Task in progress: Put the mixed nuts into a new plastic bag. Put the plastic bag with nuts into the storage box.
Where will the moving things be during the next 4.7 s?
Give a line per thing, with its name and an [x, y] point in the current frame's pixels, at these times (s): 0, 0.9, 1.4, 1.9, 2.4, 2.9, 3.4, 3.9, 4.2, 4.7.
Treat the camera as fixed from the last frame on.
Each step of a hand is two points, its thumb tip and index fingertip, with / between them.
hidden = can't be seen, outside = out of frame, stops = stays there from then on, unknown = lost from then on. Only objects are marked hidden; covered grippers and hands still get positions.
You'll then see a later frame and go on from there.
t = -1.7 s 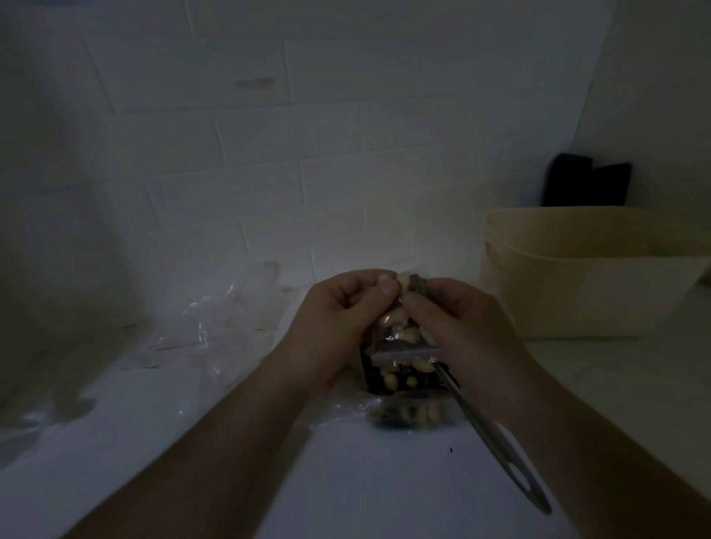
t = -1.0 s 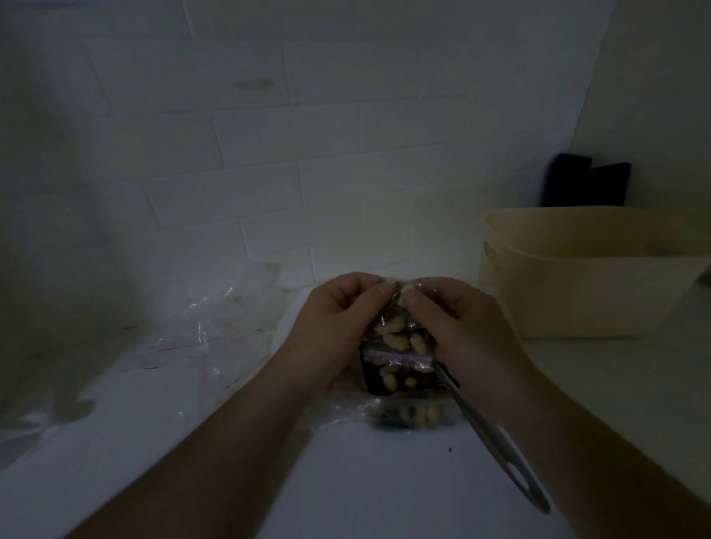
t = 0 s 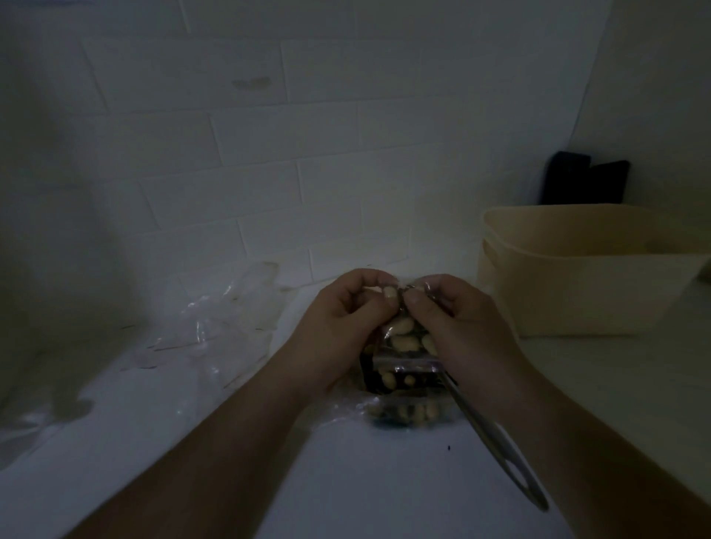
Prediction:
small clear zip bag of nuts: [403, 328] [397, 303] [559, 174] [635, 245] [598, 316] [598, 307] [589, 302] hidden hidden hidden
beige plastic storage box: [587, 268] [587, 268] [587, 268] [600, 276] [617, 289] [615, 283] [613, 274] [612, 266] [615, 263] [591, 274]
left hand: [392, 296]/[399, 291] [395, 305]/[382, 310] [467, 186]/[469, 214] [523, 251]/[535, 222] [542, 264]/[559, 226] [530, 258]/[548, 224] [530, 254]/[538, 223] [514, 235]/[513, 201] [334, 298]/[358, 295] [259, 328]/[269, 328]
right hand: [410, 291]/[400, 295] [417, 288]/[402, 280] [591, 169]/[558, 173] [642, 226]/[633, 232] [589, 282]/[579, 284] [602, 287]/[582, 281] [604, 274]/[573, 260] [565, 284]/[553, 275] [549, 261]/[537, 256] [397, 322]/[385, 319]

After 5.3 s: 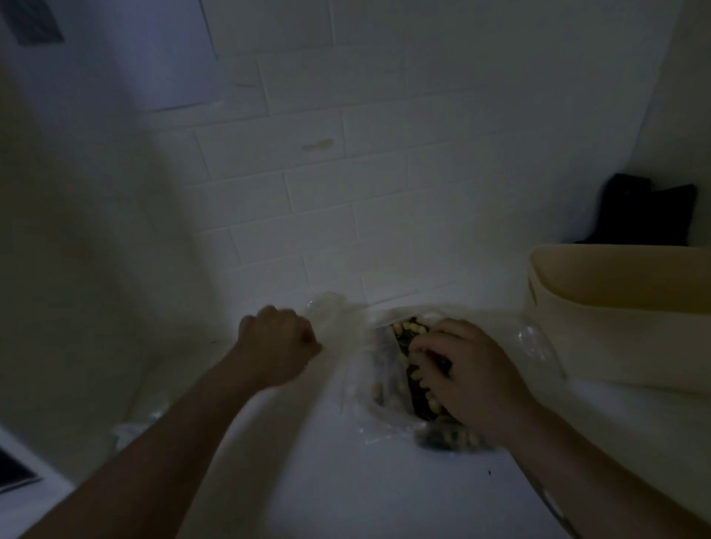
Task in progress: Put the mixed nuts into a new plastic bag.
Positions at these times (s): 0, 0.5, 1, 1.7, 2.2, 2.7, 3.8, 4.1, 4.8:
small clear zip bag with red strip: hidden [415, 319] [444, 340] [439, 348] [434, 350] [420, 331] [397, 374] [399, 371] [390, 328]
long-handled metal spoon: [535, 489] [535, 489] [535, 489] [535, 489] [535, 489] [504, 443] [484, 340] [482, 357] [539, 312]
left hand: [320, 337]/[310, 344] [417, 280]/[412, 307] [444, 330]/[443, 339] [471, 393]/[459, 314] [461, 387]/[457, 327] [437, 358]/[437, 319] [411, 381]/[425, 369] [418, 375]/[435, 368] [411, 332]/[412, 308]
right hand: [421, 355]/[411, 351] [438, 320]/[440, 309] [442, 338]/[434, 333] [452, 335]/[451, 352] [450, 338]/[453, 358] [501, 425]/[479, 431] [476, 336]/[482, 355] [465, 347]/[473, 369] [521, 305]/[504, 335]

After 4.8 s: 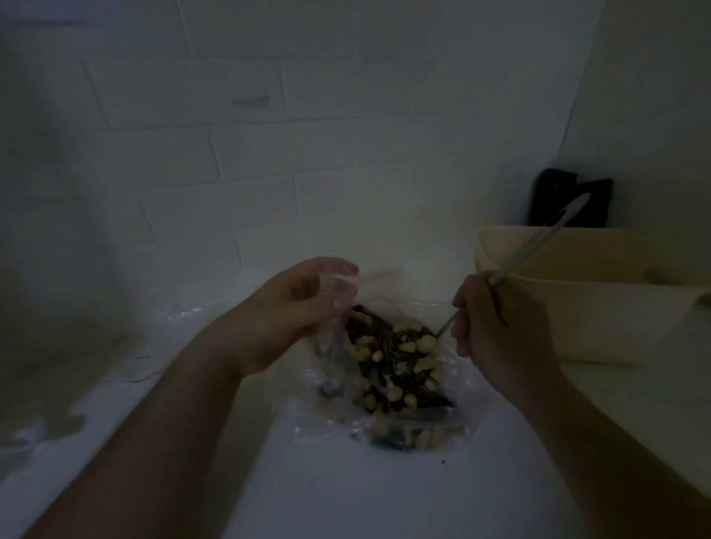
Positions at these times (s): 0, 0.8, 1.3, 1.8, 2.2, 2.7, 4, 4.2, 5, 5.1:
small clear zip bag with red strip: [334, 306] [382, 340] [383, 337] [377, 332] [376, 332] [365, 324] [359, 341] [360, 333] [380, 332] [381, 332]
long-handled metal spoon: [492, 280] [473, 272] [448, 292] [460, 295] [470, 307] [503, 261] [437, 307] [472, 287] [479, 287] [470, 297]
left hand: [357, 308]/[358, 284] [410, 359]/[391, 336] [409, 354]/[389, 331] [404, 348]/[384, 327] [402, 345]/[382, 330] [390, 312]/[386, 301] [381, 310]/[382, 317] [372, 304]/[372, 303] [412, 345]/[394, 304] [411, 342]/[394, 305]
right hand: [472, 277]/[456, 310] [440, 280]/[436, 297] [429, 295]/[424, 304] [440, 294]/[421, 296] [439, 298]/[426, 297] [509, 247]/[490, 248] [417, 307]/[407, 337] [460, 276]/[449, 314] [449, 284]/[440, 288] [441, 290]/[434, 291]

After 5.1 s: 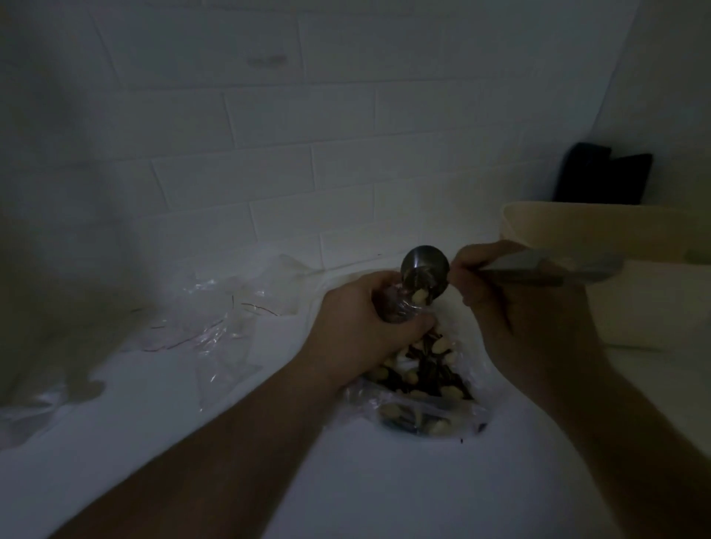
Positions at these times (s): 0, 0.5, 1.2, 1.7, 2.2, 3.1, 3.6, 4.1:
small clear zip bag with red strip: [400, 308] [398, 305] [373, 316] [409, 304] [429, 309] [415, 288] [422, 295] [423, 294]
long-handled metal spoon: [505, 268] [531, 266] [482, 368] [484, 419] stops
left hand: [433, 319]/[414, 281] [427, 316]/[408, 280] [375, 297]/[375, 293] [396, 280]/[396, 272] [428, 329]/[432, 294] [410, 283]/[409, 278] [424, 306]/[420, 290] [426, 303]/[422, 292]
right hand: [472, 261]/[460, 265] [490, 257]/[472, 251] [436, 345]/[412, 351] [424, 303]/[418, 281] [429, 312]/[409, 288] [427, 290]/[425, 279] [435, 285]/[428, 281] [423, 292]/[408, 279]

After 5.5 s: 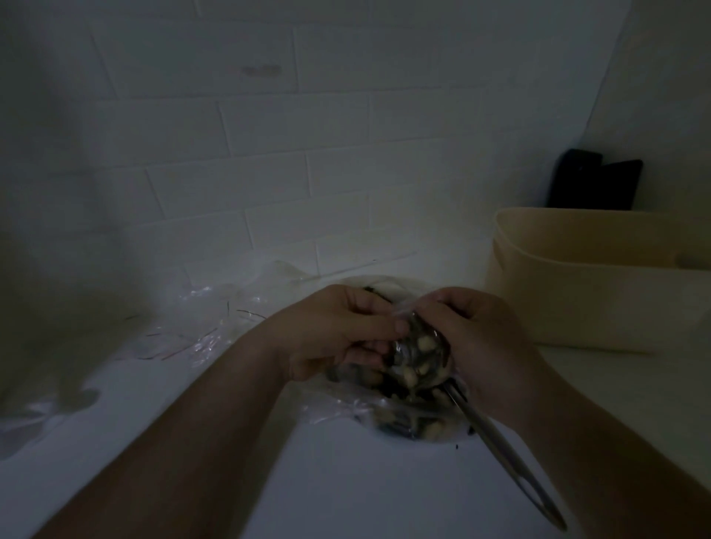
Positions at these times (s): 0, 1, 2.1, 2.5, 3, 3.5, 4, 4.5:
small clear zip bag with red strip: [420, 347] [404, 302] [407, 308] [408, 315] [408, 320] [411, 320] [404, 309] [401, 316]
left hand: [405, 330]/[407, 330] [381, 273]/[389, 279] [387, 276]/[395, 292] [396, 279]/[407, 293] [398, 289]/[408, 295] [401, 290]/[411, 298] [390, 279]/[399, 281] [388, 281]/[392, 296]
right hand: [417, 299]/[405, 311] [437, 282]/[433, 290] [431, 287]/[428, 300] [425, 288]/[425, 298] [421, 292]/[425, 302] [417, 293]/[417, 301] [430, 289]/[443, 299] [422, 285]/[426, 293]

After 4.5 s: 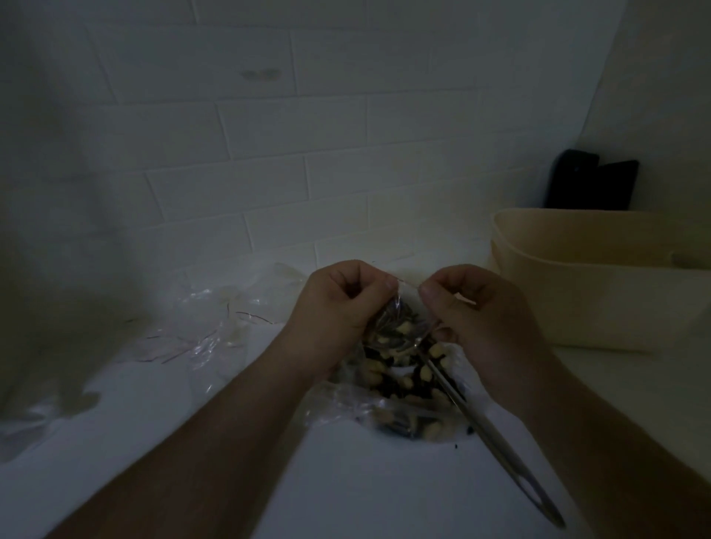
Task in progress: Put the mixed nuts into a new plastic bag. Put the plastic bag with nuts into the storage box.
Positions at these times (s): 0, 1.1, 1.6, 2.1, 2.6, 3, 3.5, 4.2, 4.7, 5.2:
small clear zip bag with red strip: [400, 317] [425, 304] [425, 304] [422, 297] [421, 293] [422, 293] [461, 259] [695, 200] [659, 313] [633, 327]
beige plastic storage box: [598, 278] [598, 278] [598, 278] [598, 278] [598, 278] [598, 278] [598, 278] [609, 275] [637, 277] [636, 284]
left hand: [387, 283]/[391, 297] [404, 284]/[401, 265] [403, 287]/[397, 280] [406, 298]/[414, 301] [414, 315]/[412, 305] [418, 313]/[412, 305] [414, 206]/[429, 273] [515, 249]/[525, 241] [531, 268]/[544, 242] [528, 265]/[541, 251]
right hand: [421, 286]/[425, 294] [409, 297]/[418, 271] [422, 292]/[440, 257] [433, 280]/[419, 286] [419, 297]/[417, 286] [428, 282]/[422, 274] [471, 251]/[445, 251] [691, 194]/[699, 203] [658, 307]/[650, 305] [645, 334]/[635, 331]

